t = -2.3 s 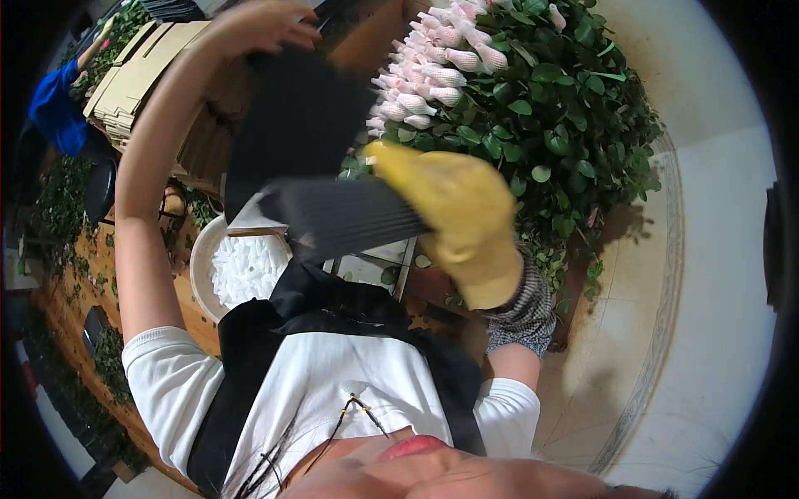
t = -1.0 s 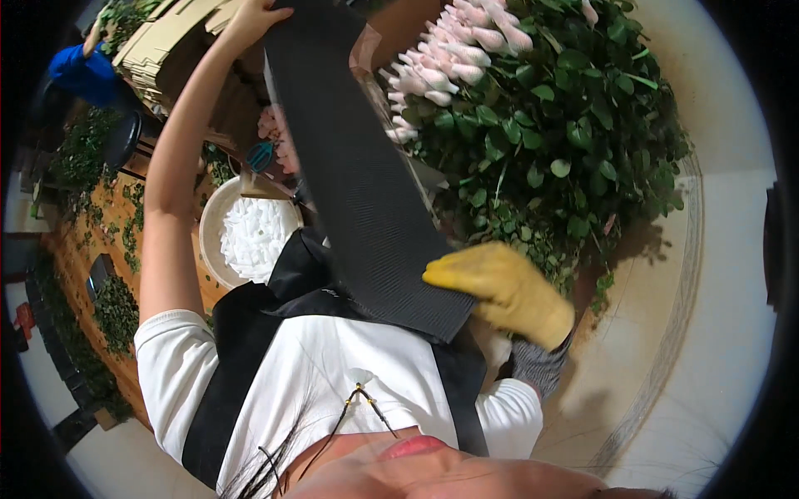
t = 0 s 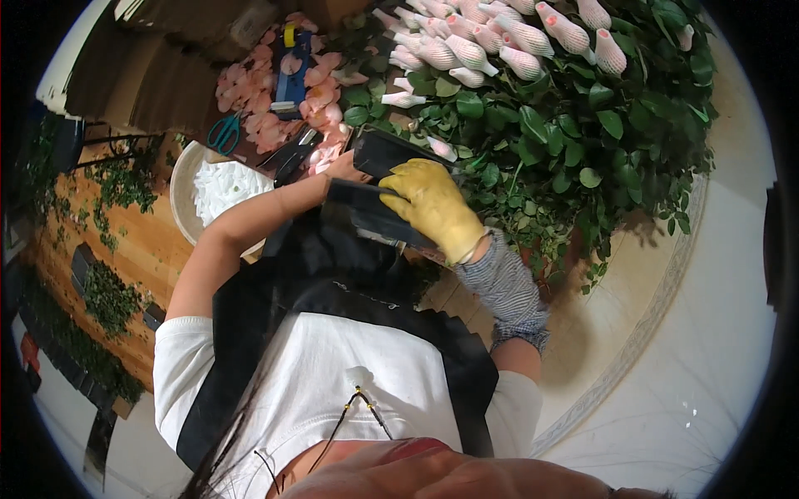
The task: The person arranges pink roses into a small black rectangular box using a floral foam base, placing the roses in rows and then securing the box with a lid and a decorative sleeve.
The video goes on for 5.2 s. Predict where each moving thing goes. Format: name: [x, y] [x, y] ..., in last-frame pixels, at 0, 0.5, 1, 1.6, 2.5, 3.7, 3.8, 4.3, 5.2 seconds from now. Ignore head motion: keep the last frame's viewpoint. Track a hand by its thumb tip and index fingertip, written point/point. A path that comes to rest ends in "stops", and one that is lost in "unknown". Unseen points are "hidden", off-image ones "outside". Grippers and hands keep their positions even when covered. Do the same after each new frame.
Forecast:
black corrugated wrapping sheet: [381, 187] [400, 185] [405, 187] [382, 179] [394, 194] [415, 208] stops
pink rose with leafy stem: hidden hidden hidden hidden hidden [500, 192] [455, 260] [371, 190] [360, 184]
pink rose with leafy stem: hidden hidden hidden hidden hidden [578, 140] [441, 112] [473, 129] [473, 129]
left hand: [377, 183]/[390, 166] [367, 204]/[377, 162] [373, 197]/[396, 154] [151, 90]/[146, 70] [365, 164]/[347, 153] [359, 180]/[359, 171] [361, 181]/[363, 170] [361, 188]/[367, 183] [354, 191]/[364, 179]
right hand: [389, 206]/[385, 185] [361, 171]/[357, 136] [377, 230]/[372, 208] [398, 200]/[399, 152] [383, 175]/[382, 153] [599, 227]/[605, 225] [568, 228]/[571, 226] [452, 246]/[455, 232] [603, 317]/[608, 317]

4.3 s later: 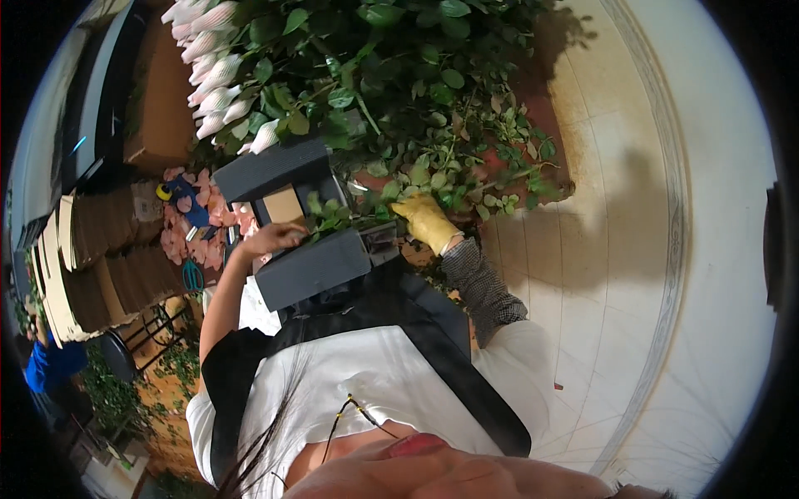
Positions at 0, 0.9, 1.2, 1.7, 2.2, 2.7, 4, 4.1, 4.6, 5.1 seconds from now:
pink rose with leafy stem: [262, 137] [262, 137] [262, 137] [262, 137] [278, 203] hidden hidden hidden hidden hidden
pink rose with leafy stem: hidden [483, 125] [357, 137] hidden hidden hidden hidden hidden hidden hidden
pink rose with leafy stem: hidden hidden hidden hidden hidden hidden [237, 42] [240, 43] [242, 104] [254, 183]
left hand: [295, 235]/[304, 227] [298, 241]/[301, 226] [297, 239]/[297, 226] [293, 238]/[292, 225] [308, 236]/[309, 221] [284, 241]/[283, 221] [290, 228]/[290, 211] [293, 226]/[293, 208] [297, 226]/[290, 202] [293, 225]/[292, 210]
right hand: [405, 213]/[396, 199] [602, 140]/[605, 135] [480, 105]/[478, 107] [392, 68]/[384, 45] [376, 185]/[381, 184] [381, 82]/[375, 57] [387, 11]/[386, 1] [384, 5]/outside [421, 103]/[387, 83] [393, 184]/[394, 185]

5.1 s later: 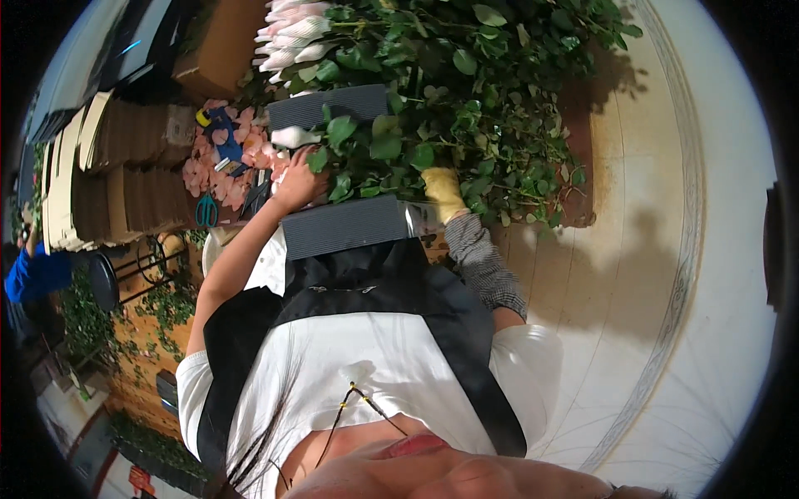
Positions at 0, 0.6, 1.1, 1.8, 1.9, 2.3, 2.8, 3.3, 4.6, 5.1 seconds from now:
pink rose with leafy stem: hidden hidden hidden hidden hidden hidden [323, 202] [341, 203] [325, 201] [325, 201]
pink rose with leafy stem: hidden hidden hidden hidden hidden hidden [318, 183] [318, 183] [335, 185] [319, 184]
pink rose with leafy stem: [293, 137] [316, 146] [318, 149] hidden hidden hidden [308, 164] stops
pink rose with leafy stem: hidden hidden hidden [295, 51] [366, 30] [299, 158] [304, 149] stops
white mesh bud sleeve: hidden hidden hidden hidden hidden hidden [318, 183] [318, 183] [328, 184] [280, 187]
white mesh bud sleeve: hidden hidden hidden [297, 50] [368, 30] [297, 158] [297, 149] stops
left hand: [324, 185]/[326, 171] [319, 187]/[315, 169] [320, 186]/[318, 167] [314, 188]/[316, 162] [317, 186]/[319, 162] [327, 192]/[325, 166] [305, 188]/[303, 177] [332, 210]/[322, 210] [334, 187]/[321, 191] [301, 184]/[298, 187]
right hand: [430, 170]/[430, 172] [449, 155]/[437, 137] [422, 167]/[419, 152] [464, 51]/[455, 37] [502, 63]/[491, 51] [447, 151]/[433, 142] [430, 164]/[420, 138] [355, 199]/[362, 195] [352, 192]/[364, 182] [348, 179]/[358, 169]

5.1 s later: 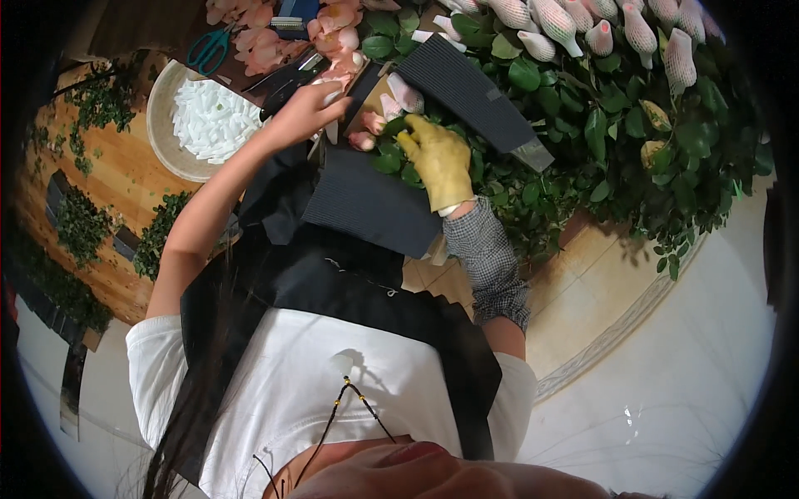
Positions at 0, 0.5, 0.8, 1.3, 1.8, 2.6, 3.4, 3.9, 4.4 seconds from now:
pink rose with leafy stem: [406, 92] [406, 92] [406, 92] [415, 101] [419, 105] [425, 106] [418, 99] [409, 95] [409, 95]
white mesh bud sleeve: [391, 107] [389, 107] [341, 126] hidden hidden hidden hidden hidden hidden
white mesh bud sleeve: hidden hidden hidden hidden [378, 88] [353, 82] hidden hidden hidden
white mesh bud sleeve: [406, 92] [406, 92] [406, 92] [406, 92] [406, 92] [406, 92] [295, 92] hidden hidden
left hand: [354, 104]/[344, 100] [378, 91]/[372, 99] [360, 97]/[356, 90] [399, 100]/[399, 86] [335, 89]/[326, 91] [345, 101]/[337, 93] [282, 82]/[283, 84] [388, 217]/[383, 185] [352, 114]/[356, 103]
right hand: [400, 134]/[415, 131] [409, 131]/[424, 130] [420, 131]/[431, 131] [425, 118]/[433, 121] [425, 122]/[433, 124] [427, 124]/[437, 129] [434, 115]/[441, 115] [390, 143]/[401, 136] [391, 140]/[399, 137]

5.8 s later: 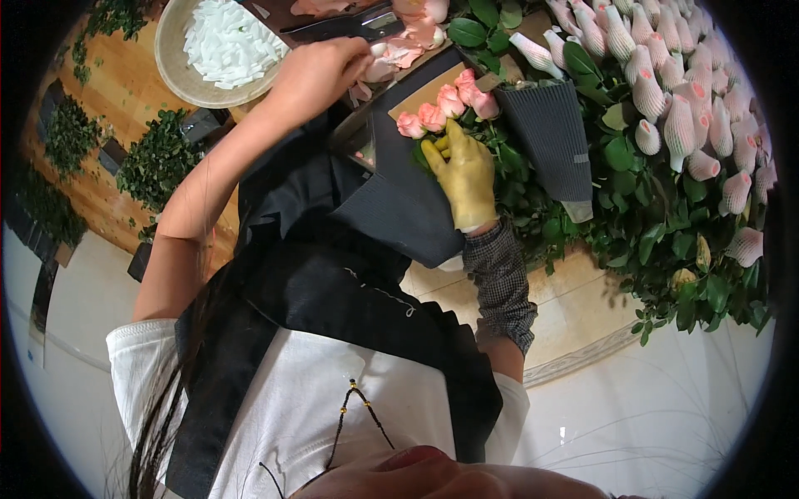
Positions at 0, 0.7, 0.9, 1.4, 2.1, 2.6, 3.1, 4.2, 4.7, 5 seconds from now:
left hand: [369, 59]/[362, 58] [393, 108]/[406, 104] [400, 105]/[405, 102] [401, 113]/[409, 110] [396, 124]/[395, 116] [400, 86]/[383, 80] [410, 127]/[410, 114] [398, 102]/[400, 90] [409, 111]/[405, 99] [407, 106]/[408, 97]

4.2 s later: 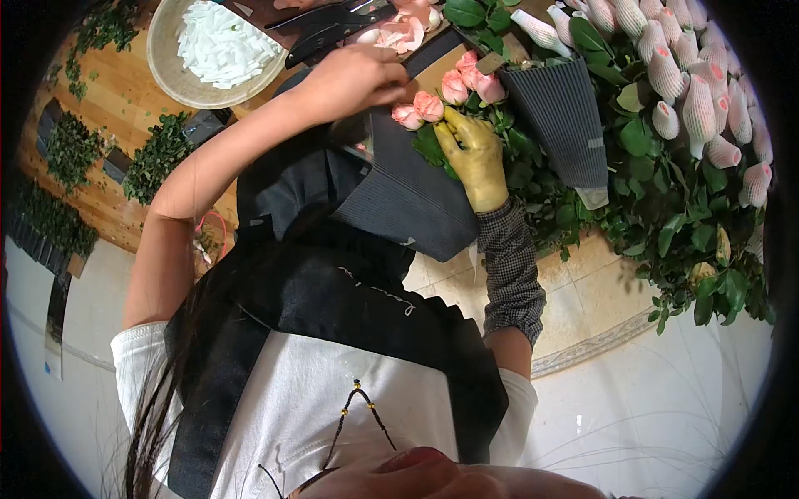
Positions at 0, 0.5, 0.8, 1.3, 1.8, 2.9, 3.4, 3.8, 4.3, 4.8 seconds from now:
left hand: [396, 90]/[398, 77] [408, 98]/[403, 86] [406, 94]/[407, 84] [405, 97]/[406, 85] [414, 100]/[421, 89] [430, 105]/[425, 89] [431, 86]/[417, 88] [420, 93]/[423, 82] [409, 62]/[403, 52] [405, 115]/[420, 97]
right hand: [438, 127]/[444, 112] [438, 127]/[442, 110] [438, 127]/[442, 111] [432, 119]/[444, 113] [439, 123]/[447, 113] [439, 123]/[448, 110] [438, 124]/[447, 109] [436, 124]/[446, 109] [437, 124]/[445, 107] [444, 113]/[462, 113]

